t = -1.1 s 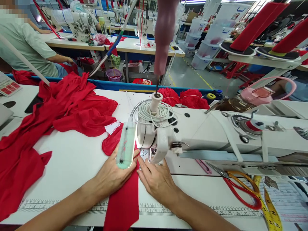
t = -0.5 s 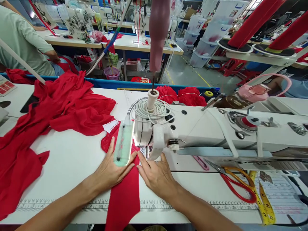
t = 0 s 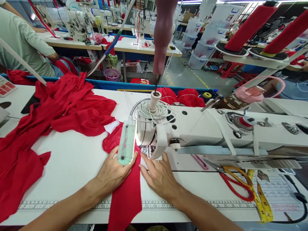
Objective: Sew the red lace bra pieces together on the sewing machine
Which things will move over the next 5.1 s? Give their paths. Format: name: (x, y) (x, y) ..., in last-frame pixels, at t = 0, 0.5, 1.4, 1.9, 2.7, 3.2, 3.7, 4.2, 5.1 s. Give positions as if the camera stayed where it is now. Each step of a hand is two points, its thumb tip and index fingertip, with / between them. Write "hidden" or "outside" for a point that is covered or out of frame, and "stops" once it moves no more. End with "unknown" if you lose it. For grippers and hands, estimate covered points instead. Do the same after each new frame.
red lace bra piece with white center: (129, 178) (130, 177) (128, 174) (128, 173) (112, 171) (103, 204) (133, 191) (132, 192) (135, 176)
right hand: (142, 163)/(140, 151) (146, 160)/(141, 151) (140, 169)/(136, 160) (138, 174)/(136, 159) (134, 185)/(129, 187) outside (258, 206)/(240, 196) (173, 214)/(154, 209) (143, 186)/(133, 162)

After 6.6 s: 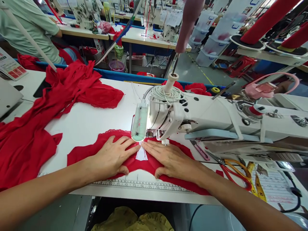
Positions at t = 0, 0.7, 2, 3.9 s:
red lace bra piece with white center: (141, 161) (141, 161) (141, 161) (147, 212)
left hand: (128, 169)/(140, 146) (123, 176)/(140, 147) (124, 177)/(139, 147) unknown
right hand: (153, 179)/(139, 144) (156, 180)/(140, 145) (154, 181)/(141, 145) (206, 228)/(200, 218)

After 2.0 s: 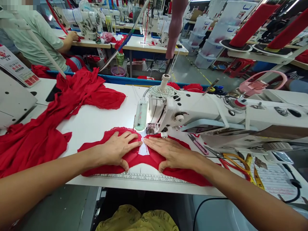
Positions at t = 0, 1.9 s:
red lace bra piece with white center: (143, 155) (150, 192)
right hand: (157, 173)/(143, 141) (200, 200)/(196, 197)

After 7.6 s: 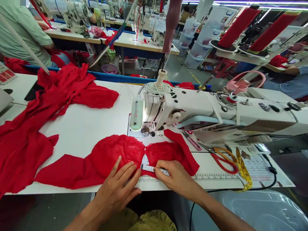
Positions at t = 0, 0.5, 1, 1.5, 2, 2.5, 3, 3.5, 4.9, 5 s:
right hand: (156, 167)/(163, 177) (156, 167)/(162, 176) (156, 166)/(163, 174) (155, 165)/(161, 174) (156, 165)/(162, 174) (162, 175)/(156, 178) (164, 177)/(158, 178) (151, 168)/(161, 178) (155, 166)/(163, 172) (155, 166)/(163, 173)

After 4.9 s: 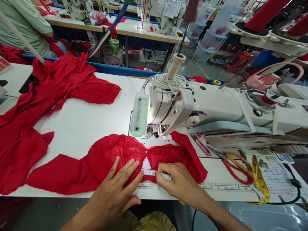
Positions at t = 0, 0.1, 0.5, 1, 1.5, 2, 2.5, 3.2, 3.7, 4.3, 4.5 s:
red lace bra piece with white center: (140, 158) (139, 158) (140, 159) (141, 159) (141, 161) (144, 168) (143, 163) stops
short white measuring tape: (154, 173) (154, 173) (155, 173) (156, 172) (173, 206) hidden hidden hidden hidden hidden hidden
left hand: (141, 196)/(144, 173) (140, 192)/(144, 173) (141, 192)/(145, 174) (140, 189)/(146, 173) (139, 193)/(145, 175) (144, 174)/(146, 155) (140, 176)/(139, 147) stops
right hand: (158, 172)/(167, 180) (157, 172)/(167, 180) (158, 171)/(166, 180) (158, 171)/(167, 180) (169, 204)/(175, 216) (147, 177)/(145, 157) (147, 178)/(148, 149) stops

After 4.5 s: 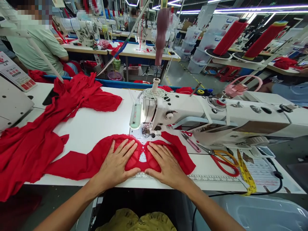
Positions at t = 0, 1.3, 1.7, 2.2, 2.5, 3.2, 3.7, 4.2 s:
red lace bra piece with white center: (142, 157) (140, 159) (110, 181) (101, 182) (98, 182) (99, 183) (100, 181) (18, 169)
left hand: (139, 168)/(138, 144) (137, 151)/(134, 153) (112, 160)/(111, 163) (108, 164)/(106, 160) (89, 155)/(98, 150) (108, 166)/(107, 167) (111, 164)/(110, 167) (73, 129)/(70, 131)
right hand: (146, 170)/(146, 145) (163, 167)/(159, 164) (135, 166)/(125, 163) (114, 161)/(114, 164) (116, 157)/(117, 161) (117, 159)/(113, 158) (114, 164)/(116, 166) (54, 153)/(67, 154)

